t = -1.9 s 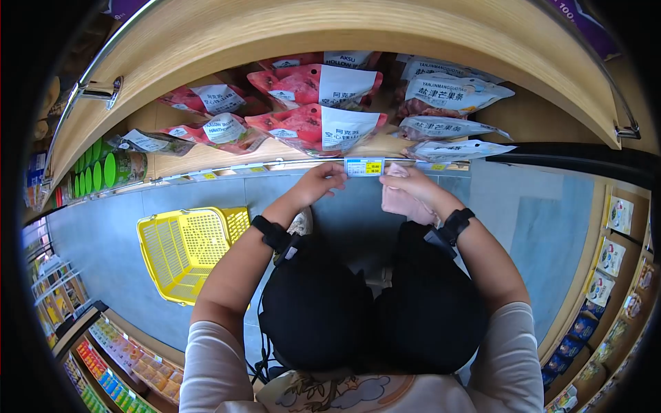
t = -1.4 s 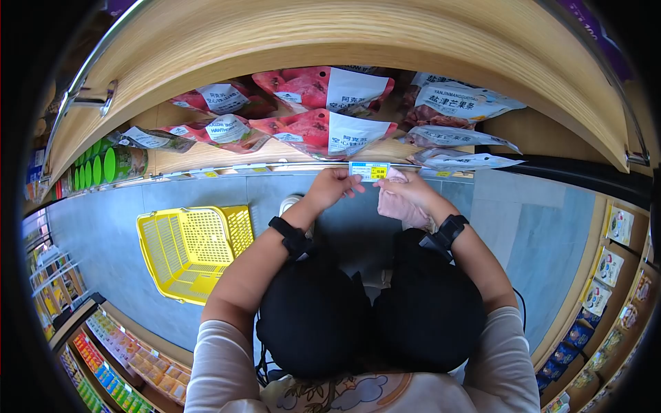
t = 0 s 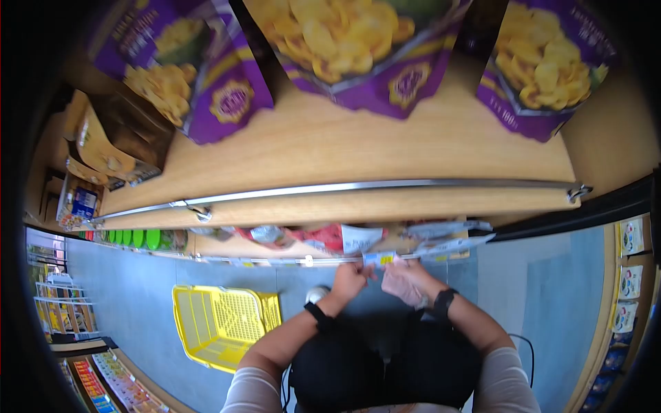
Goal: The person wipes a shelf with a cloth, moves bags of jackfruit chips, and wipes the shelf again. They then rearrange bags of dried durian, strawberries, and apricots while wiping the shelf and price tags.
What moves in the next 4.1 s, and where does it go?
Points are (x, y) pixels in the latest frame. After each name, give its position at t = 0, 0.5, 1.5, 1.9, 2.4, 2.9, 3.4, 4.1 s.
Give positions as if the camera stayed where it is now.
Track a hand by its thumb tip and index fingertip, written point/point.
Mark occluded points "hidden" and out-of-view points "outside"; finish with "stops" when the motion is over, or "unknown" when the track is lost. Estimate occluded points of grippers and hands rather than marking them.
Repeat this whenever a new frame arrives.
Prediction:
pink cloth: (403, 285) (408, 303) (400, 281) (400, 280) (404, 283) (405, 278) (398, 276) (385, 277)
blue and yellow price tag: (379, 259) (373, 289) (360, 203) (361, 210) (367, 210) (367, 209) (362, 208) (349, 206)
left hand: (372, 265)/(372, 275) (360, 303)/(351, 301) (321, 210)/(350, 232) (326, 222)/(349, 246) (334, 223)/(357, 239) (332, 229)/(354, 240) (323, 228)/(346, 239) (310, 223)/(331, 248)
right hand: (388, 265)/(384, 264) (391, 298)/(393, 288) (407, 218)/(395, 222) (404, 227)/(393, 224) (411, 232)/(401, 226) (409, 230)/(397, 223) (400, 229)/(389, 222) (388, 229)/(378, 226)

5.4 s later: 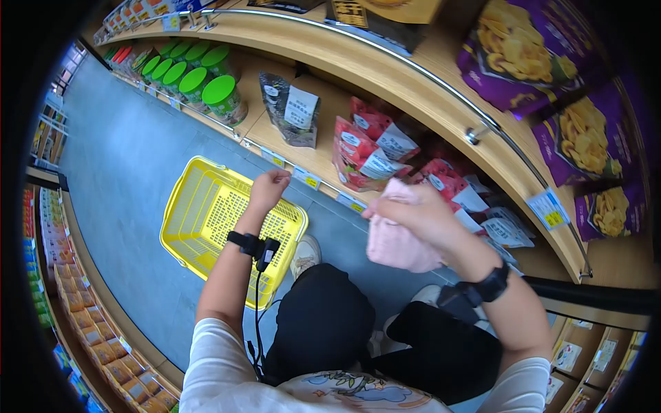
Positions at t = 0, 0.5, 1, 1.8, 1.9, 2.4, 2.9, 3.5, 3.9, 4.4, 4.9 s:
pink cloth: (398, 235) (322, 220) (313, 213) (315, 207) (317, 201) (286, 144) (282, 81) (285, 88) (348, 165) (590, 356) hidden
blue and yellow price tag: (306, 178) (304, 176) (304, 177) (305, 168) (303, 166) (269, 93) (271, 22) (272, 30) (281, 31) stops
yellow shopping basket: (225, 227) (225, 227) (225, 227) (225, 227) (225, 227) (225, 227) (225, 227) (225, 227) (225, 227) (225, 227) (229, 213)
left hand: (288, 179)/(286, 175) (291, 179)/(289, 173) (295, 177)/(289, 179) (293, 165)/(290, 167) (290, 165)/(289, 167) (258, 99)/(266, 100) (261, 18)/(272, 39) (263, 29)/(264, 51) (272, 34)/(277, 60) (314, 177)/(307, 176) (289, 258)/(285, 241)
right hand: (375, 206)/(369, 212) (316, 192)/(317, 191) (311, 187)/(311, 188) (313, 181)/(316, 183) (314, 178)/(317, 178) (285, 118)/(290, 121) (292, 31)/(287, 45) (288, 44)/(288, 58) (334, 118)/(337, 130) (617, 326)/(591, 324) unknown

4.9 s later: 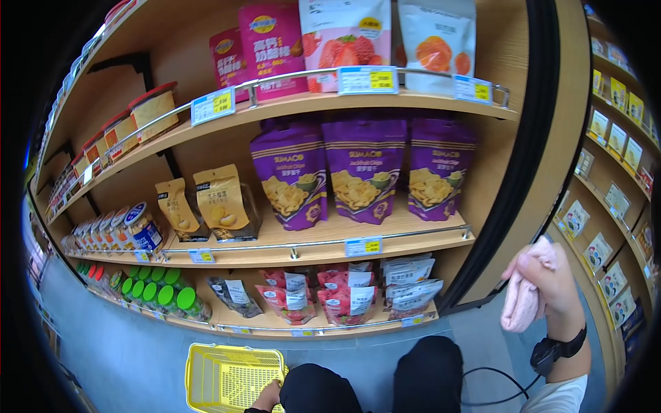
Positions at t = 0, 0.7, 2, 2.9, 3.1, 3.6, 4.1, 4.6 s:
pink cloth: (525, 289) (491, 342) (471, 325) (512, 375) (515, 377) (499, 377) (472, 351) (469, 342)
yellow shopping basket: (233, 380) (232, 382) outside outside outside outside outside outside
left hand: (289, 389)/(281, 381) (275, 392)/(272, 386) outside outside outside outside outside outside
right hand: (520, 260)/(509, 276) (492, 311)/(482, 324) (490, 300)/(475, 297) (532, 369)/(521, 351) (533, 371)/(524, 353) (522, 369)/(506, 349) (488, 342)/(477, 323) (484, 334)/(474, 318)

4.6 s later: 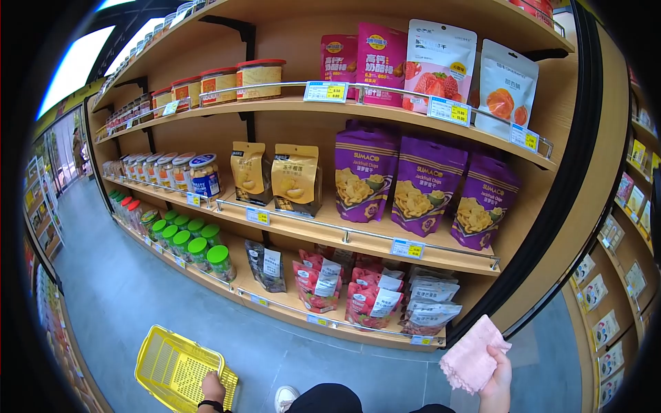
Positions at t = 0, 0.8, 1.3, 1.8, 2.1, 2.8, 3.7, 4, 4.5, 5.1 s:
pink cloth: (474, 356) (478, 347) (468, 265) (494, 191) (526, 104) (565, 35) (577, 82) (559, 54) (552, 38) (544, 20)
yellow shopping basket: (184, 372) (162, 307) stops
white and pink dried strawberry bag: (439, 68) (439, 68) (439, 68) (439, 68) (439, 68) (439, 68) (444, 73) (432, 40) (476, 10) (513, 15)
left hand: (218, 383)/(217, 378) (247, 352)/(239, 338) (425, 242)/(435, 226) (479, 175)/(491, 164) (510, 77)/(517, 76) outside (420, 48)/(411, 54) (424, 22)/(419, 31) outside (505, 1)/outside
right hand: (490, 350)/(484, 335) (494, 339)/(487, 327) (480, 255)/(471, 244) (497, 200)/(478, 206) (528, 117)/(505, 132) (570, 26)/(561, 52) (579, 73)/(568, 91) (559, 44)/(553, 66) (548, 29)/(548, 43) (540, 12)/(536, 25)

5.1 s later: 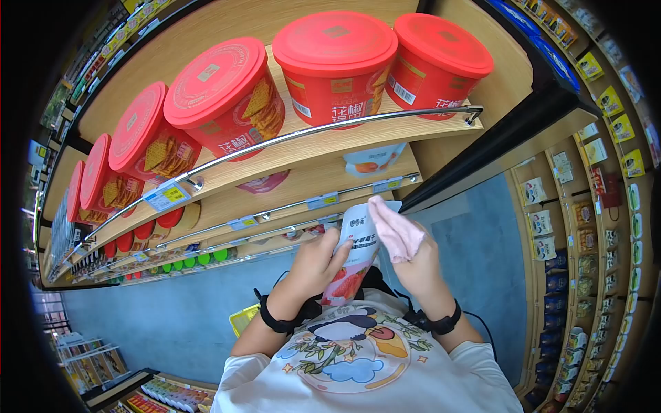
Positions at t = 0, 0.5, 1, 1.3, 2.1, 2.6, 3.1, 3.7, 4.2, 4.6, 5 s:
pink cloth: (396, 229) (456, 235) (449, 229) (450, 225) (424, 245) (458, 231) (437, 242) (421, 254) (426, 247) (414, 250) (462, 244)
white and pink dried strawberry bag: (353, 253) (368, 251) (379, 251) (380, 240) (377, 239) (381, 238) (384, 237) (383, 235) (383, 232) (377, 230) (397, 241)
left hand: (349, 246)/(336, 244) (347, 235)/(339, 236) (370, 244)/(371, 227) (372, 232)/(384, 229) (366, 231)/(382, 231) (365, 221)/(380, 225) (374, 231)/(389, 230) (373, 231)/(387, 231) (375, 230)/(388, 229) (369, 223)/(384, 219) (380, 245)/(394, 231)
right hand: (388, 241)/(389, 214) (465, 231)/(461, 206) (438, 228)/(444, 207) (428, 230)/(434, 208) (402, 246)/(413, 235) (445, 233)/(455, 210) (420, 233)/(430, 219) (408, 241)/(414, 229) (410, 233)/(417, 220) (397, 243)/(399, 229) (495, 226)/(469, 222)

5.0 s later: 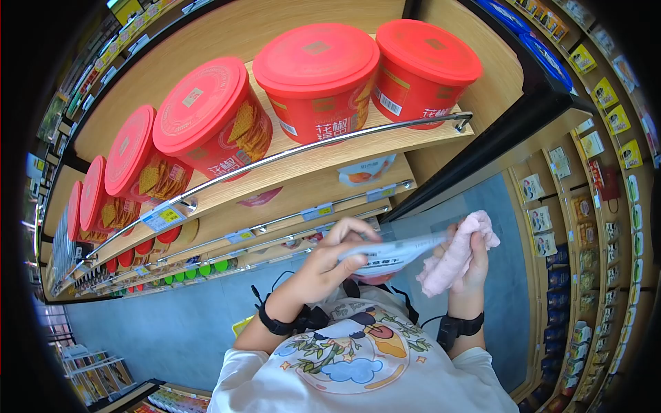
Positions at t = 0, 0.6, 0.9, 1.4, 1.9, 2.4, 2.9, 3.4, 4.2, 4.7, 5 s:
pink cloth: (454, 254) (418, 257) (424, 279) (393, 280) (424, 286) (424, 257) (434, 240) (478, 198) (447, 194) (453, 199) (453, 198)
white and pink dried strawberry bag: (387, 255) (350, 287) (356, 290) (358, 271) (179, 159) (153, 37) stops
pale blue dried apricot bag: (366, 170) (366, 170) (366, 170) (366, 170) (366, 170) (366, 170) (366, 170) (370, 171) outside outside (538, 14)
left hand: (370, 261)/(383, 246) (342, 272)/(331, 269) (335, 270)/(333, 268) (323, 268)/(316, 266) (148, 234)/(145, 224) (118, 72)/(120, 62) (292, 267)/(291, 236) (352, 166)/(340, 155) (276, 15)/(227, 1) outside (500, 62)/outside
right hand: (488, 235)/(460, 231) (402, 265)/(397, 251) (420, 288)/(416, 281) (379, 284)/(371, 279) (421, 290)/(403, 256) (419, 258)/(426, 237) (425, 237)/(430, 217) (470, 197)/(474, 184) (454, 192)/(453, 178) (463, 196)/(461, 184) (462, 196)/(462, 185)

